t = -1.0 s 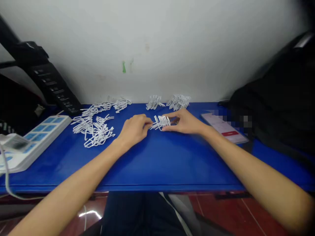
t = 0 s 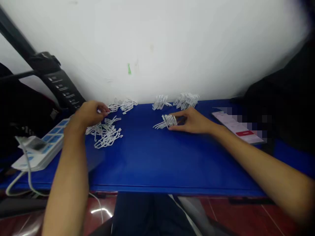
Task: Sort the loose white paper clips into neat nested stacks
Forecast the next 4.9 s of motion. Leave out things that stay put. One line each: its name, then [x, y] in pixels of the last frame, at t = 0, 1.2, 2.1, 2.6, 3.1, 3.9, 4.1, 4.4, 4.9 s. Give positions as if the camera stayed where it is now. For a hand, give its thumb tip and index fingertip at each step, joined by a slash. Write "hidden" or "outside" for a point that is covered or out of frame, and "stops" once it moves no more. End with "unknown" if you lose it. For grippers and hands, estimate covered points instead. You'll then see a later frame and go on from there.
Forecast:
white wire clip: hidden hidden [146, 123] [146, 122] [161, 122] hidden hidden hidden hidden
left hand: [108, 116]/[110, 114] [109, 104]/[109, 103] [148, 119]/[149, 111] [140, 121]/[143, 118] [158, 124]/[160, 125] [163, 127]/[164, 127] [163, 128]/[165, 128] [164, 129]/[165, 128] [164, 132]/[161, 132]
right hand: [170, 130]/[165, 119] [169, 131]/[165, 120] [170, 130]/[166, 119] [171, 130]/[166, 118] [171, 131]/[165, 122] [170, 134]/[164, 121] [169, 134]/[164, 122] [169, 135]/[163, 121] [168, 137]/[162, 120]

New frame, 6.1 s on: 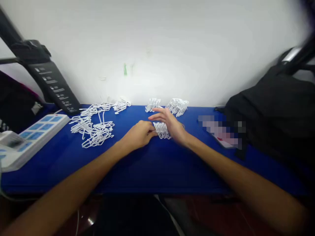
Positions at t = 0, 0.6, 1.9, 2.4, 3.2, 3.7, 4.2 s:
nested stack of white clips: [161, 130] [158, 128] [157, 128] stops
left hand: [158, 134]/[156, 139] [152, 139]/[152, 126] [160, 129]/[160, 122] [157, 128]/[157, 123] [159, 128]/[159, 122] [160, 128]/[161, 123] [157, 137]/[156, 117]
right hand: [166, 109]/[151, 110] [158, 133]/[155, 122] [159, 134]/[155, 126] [160, 134]/[155, 125] [159, 134]/[153, 124] [158, 135]/[153, 127] [157, 137]/[153, 119]

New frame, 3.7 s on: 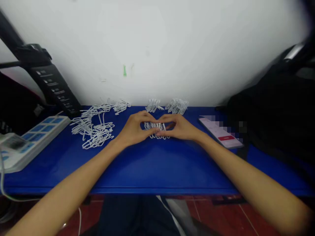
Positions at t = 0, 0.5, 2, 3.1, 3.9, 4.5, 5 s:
small bunch of white clips: hidden hidden [105, 118] [158, 116] [157, 122] [158, 122] [147, 116]
left hand: [160, 129]/[161, 124] [157, 138]/[155, 117] [108, 114]/[105, 113] [157, 116]/[155, 113] [158, 126]/[155, 126] [159, 134]/[157, 125] [152, 126]/[148, 121]
right hand: [158, 136]/[153, 128] [157, 138]/[152, 119] [151, 137]/[152, 121] [160, 119]/[158, 108] [156, 129]/[156, 117] [157, 128]/[157, 118] [159, 121]/[155, 108]

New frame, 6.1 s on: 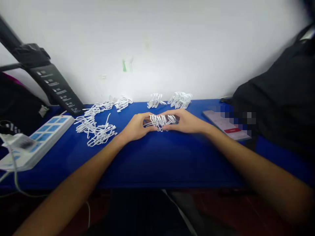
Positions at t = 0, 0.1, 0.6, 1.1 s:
right hand: [164, 130]/[158, 119] [164, 130]/[158, 119] [173, 130]/[163, 115] [175, 126]/[168, 118]

